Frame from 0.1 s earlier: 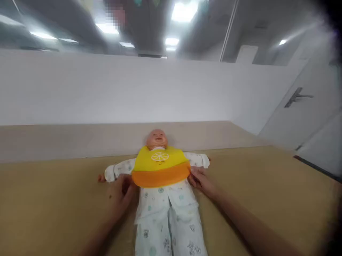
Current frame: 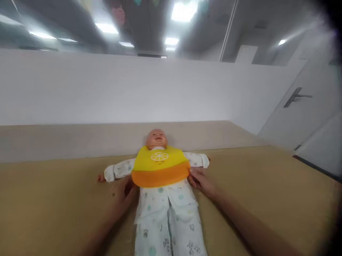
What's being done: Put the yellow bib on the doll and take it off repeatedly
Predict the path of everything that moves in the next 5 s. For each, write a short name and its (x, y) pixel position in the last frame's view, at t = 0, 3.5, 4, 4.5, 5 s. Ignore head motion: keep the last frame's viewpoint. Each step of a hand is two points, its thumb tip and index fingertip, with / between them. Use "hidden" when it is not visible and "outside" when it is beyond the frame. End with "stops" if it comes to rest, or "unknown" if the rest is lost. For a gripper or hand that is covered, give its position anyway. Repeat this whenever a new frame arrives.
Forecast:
left hand: (135, 185)/(135, 185) (102, 176)/(99, 184) (104, 175)/(100, 184) stops
right hand: (189, 169)/(193, 183) (220, 157)/(223, 163) stops

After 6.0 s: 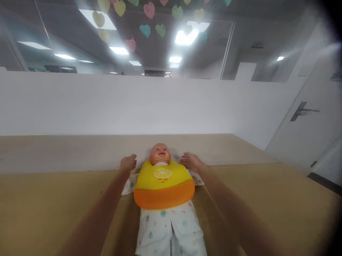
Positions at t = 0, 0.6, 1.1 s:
baby doll in white pajamas: (167, 212) (166, 217) outside
yellow bib with orange pocket: (164, 183) (163, 184) (169, 220)
right hand: (183, 154)/(182, 156) (171, 150)/(167, 153) (178, 159)/(173, 160)

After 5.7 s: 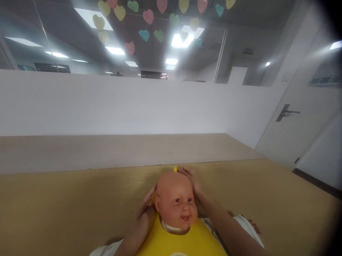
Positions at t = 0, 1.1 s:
right hand: (177, 165)/(177, 174) (182, 176)/(183, 185)

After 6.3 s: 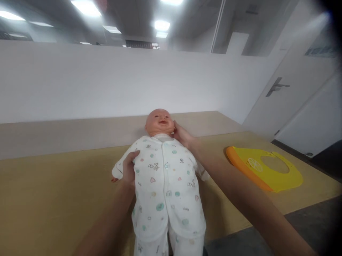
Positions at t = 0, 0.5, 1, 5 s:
baby doll in white pajamas: (166, 192) (157, 169) (148, 156) (153, 165)
right hand: (175, 119)/(164, 126) (164, 112)/(157, 121) unknown

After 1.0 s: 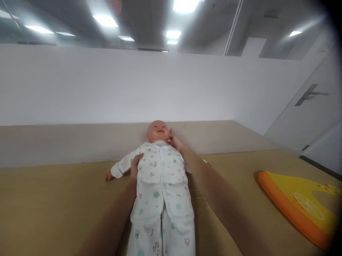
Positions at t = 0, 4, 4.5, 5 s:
baby doll in white pajamas: (161, 185) (165, 194) stops
left hand: (145, 155)/(144, 159) (142, 213)/(144, 208) (134, 221)/(134, 215) (135, 222)/(137, 209)

